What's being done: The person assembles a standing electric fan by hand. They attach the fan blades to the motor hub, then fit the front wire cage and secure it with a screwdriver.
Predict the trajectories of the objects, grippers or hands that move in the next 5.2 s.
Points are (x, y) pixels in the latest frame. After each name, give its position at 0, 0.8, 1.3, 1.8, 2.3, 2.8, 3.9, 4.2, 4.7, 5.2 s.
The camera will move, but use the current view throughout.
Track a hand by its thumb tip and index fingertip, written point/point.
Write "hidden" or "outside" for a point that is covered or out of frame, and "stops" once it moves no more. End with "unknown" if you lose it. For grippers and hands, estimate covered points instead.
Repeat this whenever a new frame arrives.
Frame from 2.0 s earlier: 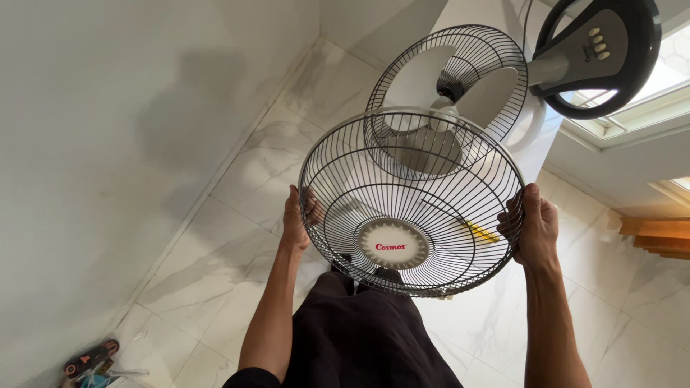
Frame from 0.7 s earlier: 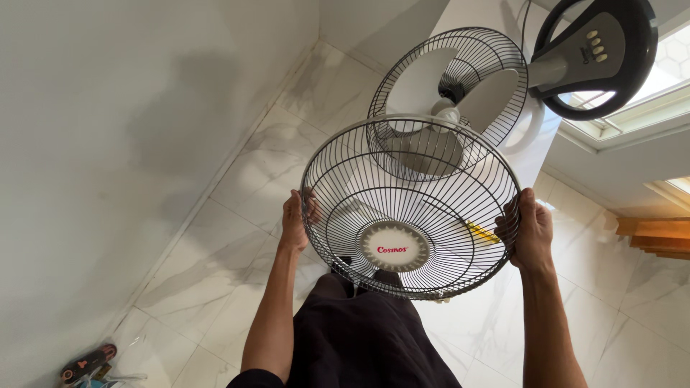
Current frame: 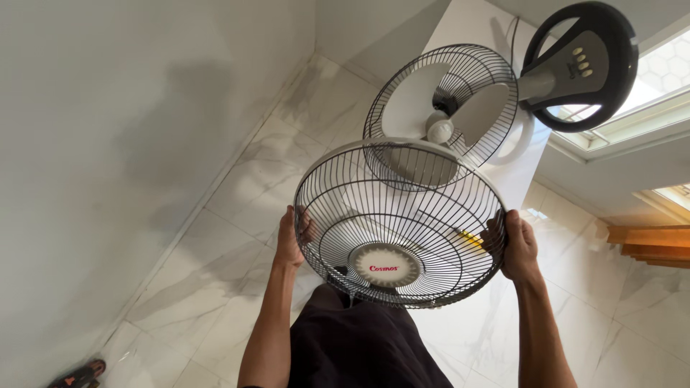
front wire fan cage with Cosmos logo: (399, 224) (386, 224) (389, 225) (390, 228) (384, 234) (383, 239) (377, 237) (377, 230) (381, 233) (383, 247)
left hand: (287, 206)/(303, 219) (278, 206)/(285, 228) (279, 206)/(285, 229) (281, 209)/(288, 227) (312, 216)/(295, 231) (317, 220)/(295, 231) (287, 213)/(284, 227) (277, 211)/(280, 224) (279, 215)/(281, 227) (312, 234)/(289, 237)
right hand: (515, 212)/(497, 231) (497, 209)/(474, 222) (500, 210)/(482, 207) (503, 206)/(485, 211) (459, 198)/(450, 199) (449, 210)/(450, 220) (476, 209)/(466, 227) (484, 207)/(477, 224) (484, 219)/(471, 227) (471, 219)/(455, 217)

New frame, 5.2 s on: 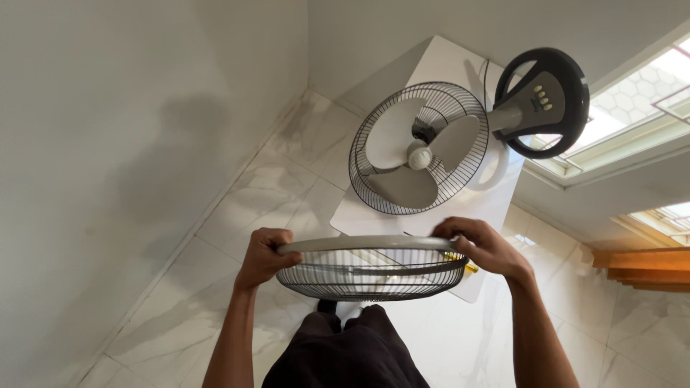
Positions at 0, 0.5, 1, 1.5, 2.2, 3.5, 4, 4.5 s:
front wire fan cage with Cosmos logo: (372, 268) (368, 273) (370, 271) (376, 272) (376, 280) (384, 266) (384, 270) (380, 256)
left hand: (303, 257)/(281, 260) (328, 259)/(303, 260) (338, 260)/(318, 258) (335, 257)/(313, 257) (335, 262)/(313, 261) (333, 247)/(311, 251) (314, 246)/(295, 256) (276, 237)/(275, 260)
right hand: (453, 240)/(439, 238) (412, 253)/(409, 250) (412, 265)/(417, 255) (411, 256)/(417, 260) (414, 273)/(414, 267) (422, 253)/(417, 253) (448, 244)/(434, 240) (489, 243)/(465, 252)

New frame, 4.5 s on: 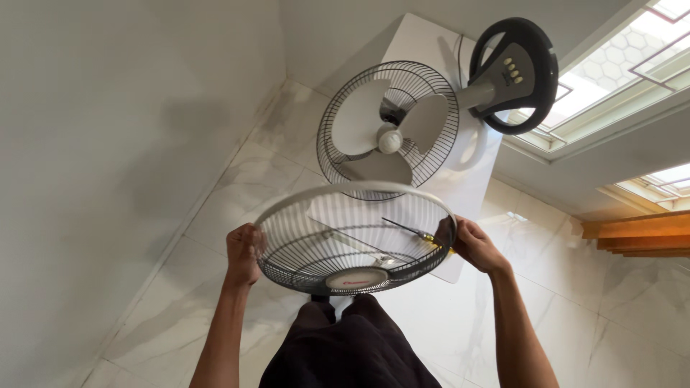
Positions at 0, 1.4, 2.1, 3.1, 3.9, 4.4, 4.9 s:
front wire fan cage with Cosmos logo: (355, 240) (366, 221) (371, 183) (388, 190) (386, 195) (385, 202) (406, 180)
left hand: (249, 228)/(251, 250) (254, 231)/(269, 253) (274, 218)/(289, 244) (292, 223)/(308, 239) (277, 213)/(290, 232) (282, 211)/(295, 230) (313, 194)/(324, 212)
right hand: (462, 221)/(441, 231) (480, 217)/(461, 232) (474, 206)/(455, 213) (485, 204)/(470, 220) (486, 216)/(464, 219) (482, 203)/(471, 210) (498, 171)/(486, 180)

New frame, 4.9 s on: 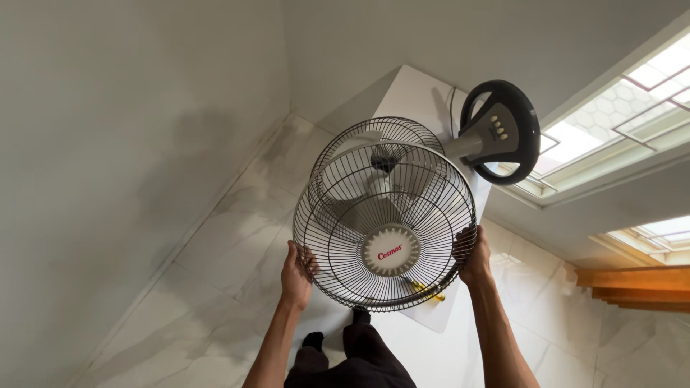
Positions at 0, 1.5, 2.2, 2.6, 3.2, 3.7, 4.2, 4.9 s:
front wire fan cage with Cosmos logo: (385, 230) (390, 201) (382, 197) (381, 191) (377, 188) (376, 192) (379, 212) (393, 229)
left hand: (290, 241)/(300, 258) (312, 182)/(316, 190) (313, 167)/(317, 168) (313, 160)/(315, 165) (308, 161)/(312, 164) (306, 164)/(311, 166) (297, 189)/(303, 202) (298, 214)/(302, 230)
right hand: (478, 224)/(466, 233) (463, 148)/(465, 168) (450, 143)/(442, 161) (448, 140)/(438, 149) (441, 133)/(438, 148) (438, 138)/(434, 149) (454, 156)/(442, 161) (489, 218)/(473, 221)

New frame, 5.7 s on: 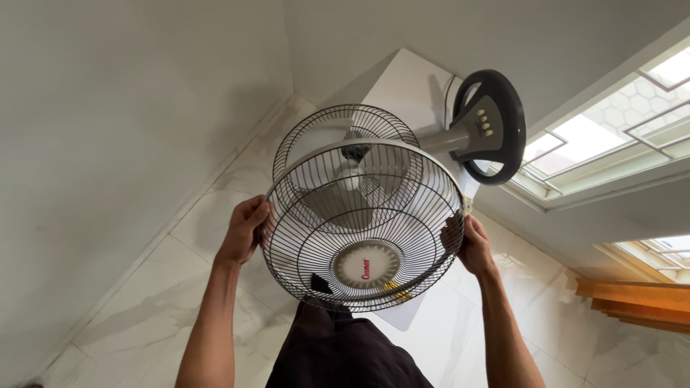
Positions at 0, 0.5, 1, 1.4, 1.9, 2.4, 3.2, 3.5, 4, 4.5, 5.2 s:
front wire fan cage with Cosmos logo: (362, 228) (364, 226) (367, 228) (371, 228) (377, 223) (392, 223) (403, 233) (398, 232) (378, 203) (377, 194) (375, 187)
left hand: (267, 202)/(268, 217) (265, 201)/(270, 216) (270, 198)/(273, 211) (277, 201)/(280, 215) (288, 197)/(290, 206) (296, 193)/(304, 202) (311, 219)/(311, 226) (308, 209)/(311, 214) (282, 175)/(286, 189) (280, 167)/(283, 183) (278, 163)/(281, 178)
right hand: (470, 216)/(457, 226) (478, 212)/(464, 226) (473, 205)/(463, 222) (475, 199)/(465, 218) (478, 195)/(470, 212) (494, 195)/(482, 212) (500, 207)/(487, 223) (497, 210)/(486, 227) (479, 198)/(463, 211) (483, 188)/(466, 202) (477, 181)/(463, 200)

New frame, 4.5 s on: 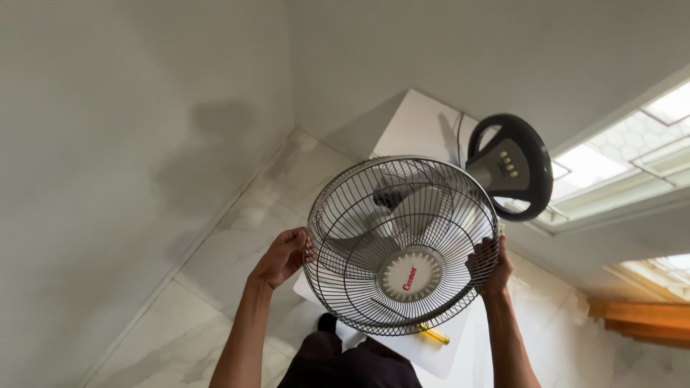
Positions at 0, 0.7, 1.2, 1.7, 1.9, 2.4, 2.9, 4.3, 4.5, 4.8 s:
front wire fan cage with Cosmos logo: (402, 249) (399, 242) (403, 235) (396, 232) (394, 232) (375, 251) (376, 262) (388, 236) stops
left hand: (305, 229)/(307, 245) (301, 225)/(304, 240) (297, 243)/(305, 245) (284, 243)/(293, 245) (285, 244)/(290, 248) (279, 239)/(291, 238) (285, 248)/(293, 253) (301, 242)/(300, 242) (300, 243)/(300, 243) (297, 247)/(298, 246)
right hand: (505, 236)/(490, 250) (500, 229)/(487, 250) (509, 230)/(493, 249) (514, 234)/(492, 251) (511, 235)/(492, 254) (477, 237)/(463, 251) (480, 245)/(465, 259) (471, 201)/(459, 217) (467, 202)/(458, 200) (464, 202)/(460, 206)

